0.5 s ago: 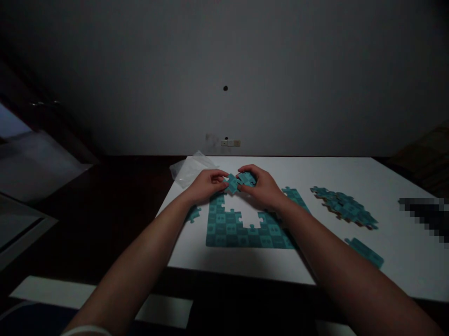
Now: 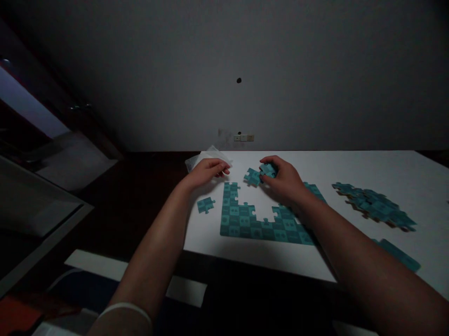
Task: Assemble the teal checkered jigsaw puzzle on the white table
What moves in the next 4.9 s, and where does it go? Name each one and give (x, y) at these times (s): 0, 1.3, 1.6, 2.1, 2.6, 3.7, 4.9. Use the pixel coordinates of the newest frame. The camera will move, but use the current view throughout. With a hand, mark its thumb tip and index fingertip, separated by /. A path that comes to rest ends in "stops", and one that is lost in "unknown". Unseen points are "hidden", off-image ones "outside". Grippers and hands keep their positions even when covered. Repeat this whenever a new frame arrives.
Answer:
teal jigsaw piece: (206, 204) hidden (231, 176) (230, 182) (233, 180) hidden hidden
small stack of teal jigsaw pieces: (268, 171) (264, 172) (263, 173) (265, 173) (268, 171) (252, 165) (268, 174)
right hand: (261, 177)/(259, 163) (262, 178)/(254, 166) (262, 178)/(255, 166) (263, 178)/(256, 165) (266, 177)/(262, 165) (253, 174)/(248, 165) (262, 180)/(261, 170)

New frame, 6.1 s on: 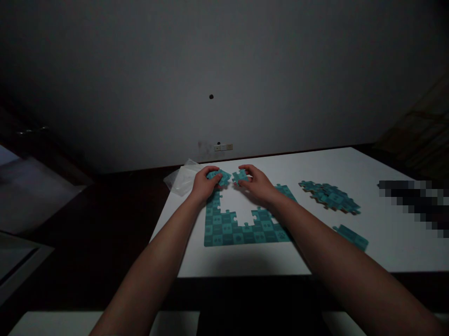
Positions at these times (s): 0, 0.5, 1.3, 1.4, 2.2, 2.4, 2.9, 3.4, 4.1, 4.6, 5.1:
teal jigsaw piece: (240, 175) (237, 179) (230, 185) (227, 186) (223, 187) (223, 187) (227, 187) stops
teal jigsaw piece: hidden hidden hidden hidden hidden hidden (225, 176) (227, 176) (237, 181) stops
left hand: (225, 173)/(218, 171) (221, 170)/(214, 168) (216, 171)/(211, 170) (216, 171)/(211, 170) (215, 174)/(213, 171) (214, 174)/(213, 171) (225, 172)/(219, 168) (225, 175)/(220, 170) (220, 175)/(213, 171) (221, 177)/(214, 172) (227, 176)/(218, 171)
right hand: (237, 182)/(238, 169) (237, 185)/(235, 175) (232, 187)/(230, 180) (229, 187)/(228, 181) (227, 187)/(227, 185) (226, 187)/(226, 184) (226, 175)/(224, 170) (230, 174)/(226, 169) (237, 181)/(235, 179) (235, 182)/(231, 182) (230, 173)/(226, 168)

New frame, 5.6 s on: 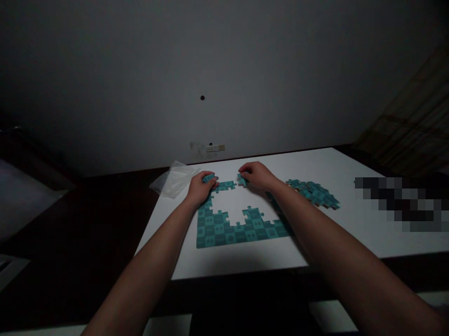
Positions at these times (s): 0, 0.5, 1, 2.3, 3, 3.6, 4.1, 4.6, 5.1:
small stack of teal jigsaw pieces: (210, 178) (211, 178) (212, 179) (215, 180) (215, 180) (215, 181) (217, 180) (233, 176) (240, 182)
teal jigsaw piece: (242, 179) (238, 182) (238, 182) (238, 184) (239, 184) (238, 183) (241, 185) (242, 198) (242, 198)
left hand: (222, 177)/(214, 175) (222, 178)/(215, 175) (217, 181)/(215, 176) (217, 184)/(218, 178) (217, 184)/(218, 179) (217, 184)/(219, 180) (220, 179)/(216, 176) (228, 185)/(225, 177) (226, 191)/(230, 187)
right hand: (241, 173)/(237, 173) (238, 178)/(234, 178) (237, 179)/(235, 179) (238, 187)/(233, 184) (238, 187)/(233, 183) (238, 185)/(233, 183) (239, 188)/(234, 186) (238, 171)/(234, 168) (245, 177)/(238, 178)

